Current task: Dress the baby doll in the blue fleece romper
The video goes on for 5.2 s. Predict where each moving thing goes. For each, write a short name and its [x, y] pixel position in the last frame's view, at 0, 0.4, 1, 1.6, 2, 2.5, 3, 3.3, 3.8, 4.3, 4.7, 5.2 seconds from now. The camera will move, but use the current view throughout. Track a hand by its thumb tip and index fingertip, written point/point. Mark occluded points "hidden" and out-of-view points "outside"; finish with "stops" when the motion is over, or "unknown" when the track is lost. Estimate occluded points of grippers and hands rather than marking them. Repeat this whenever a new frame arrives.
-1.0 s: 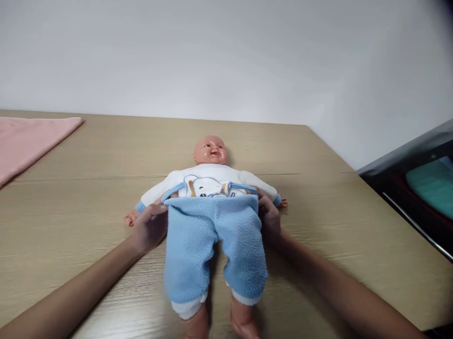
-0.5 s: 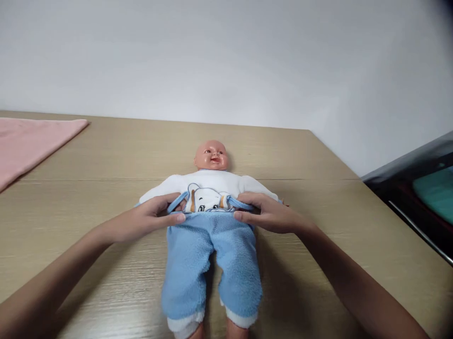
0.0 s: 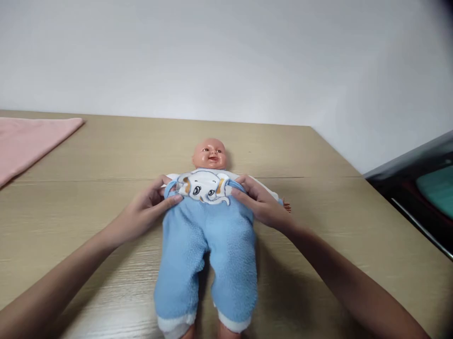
baby doll in white top: [210, 205] [210, 205] [210, 205] [213, 206] [216, 202] [219, 205] [213, 206] [218, 205] [219, 205] [224, 203] stops
blue fleece romper with elephant bib: [208, 240] [206, 239] [201, 237] [200, 238] [193, 238] [193, 242] [204, 242] [211, 241] [214, 242] [228, 240] stops
left hand: [184, 199]/[182, 196] [179, 190]/[177, 196] [160, 186]/[158, 186] [168, 200]/[168, 198] [162, 214]/[167, 214] [156, 218]/[161, 215] [165, 181]/[167, 183] [176, 176]/[173, 179] [189, 171]/[186, 175] [202, 170]/[200, 176] [200, 182]/[202, 176] [188, 200]/[187, 184]
right hand: [230, 192]/[230, 194] [232, 190]/[236, 189] [180, 163]/[179, 165] [166, 192]/[158, 192] [177, 173]/[167, 165] [183, 187]/[171, 186] [174, 189]/[173, 199] [188, 176]/[194, 180] [195, 175]/[194, 170] [196, 168]/[194, 168] [205, 172]/[209, 172] [220, 173]/[225, 175]

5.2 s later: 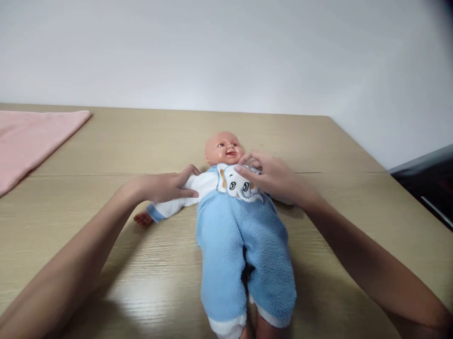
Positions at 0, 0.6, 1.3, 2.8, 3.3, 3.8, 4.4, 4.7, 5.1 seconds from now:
baby doll in white top: [236, 200] [232, 201] [233, 202] [231, 202] [232, 202] [227, 202] [224, 194] [221, 191] [221, 191]
blue fleece romper with elephant bib: [243, 239] [242, 240] [240, 244] [242, 244] [241, 244] [235, 245] [232, 234] [231, 229] [231, 230]
left hand: [201, 197]/[198, 180] [272, 188]/[271, 179] [288, 203]/[287, 202] [268, 174]/[262, 176] [265, 174]/[266, 173] [250, 174]/[256, 175] [237, 165]/[240, 167] [239, 162]/[240, 162] [246, 162]/[239, 162]
right hand: [235, 170]/[239, 171] [285, 202]/[287, 181] [283, 198]/[294, 182] unknown

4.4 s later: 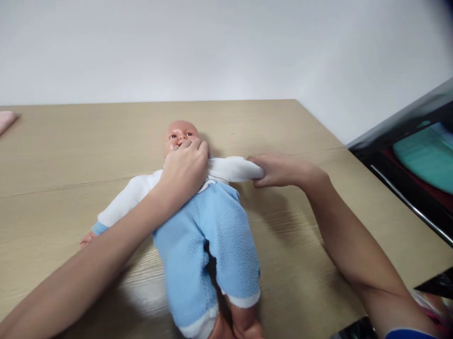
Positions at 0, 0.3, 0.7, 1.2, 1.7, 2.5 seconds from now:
blue fleece romper with elephant bib: [205, 231] [203, 225] [203, 226] [203, 227] [206, 225] [208, 222]
left hand: [200, 158]/[205, 159] [203, 154]/[205, 154] [210, 153]/[204, 154] [174, 154]/[170, 159] [164, 203]/[164, 199] [159, 185]/[155, 178]
right hand: [258, 183]/[251, 177] [257, 182]/[251, 176] [262, 177]/[262, 169] [224, 194]/[228, 190] [224, 178]/[229, 180] [237, 184]/[246, 181]

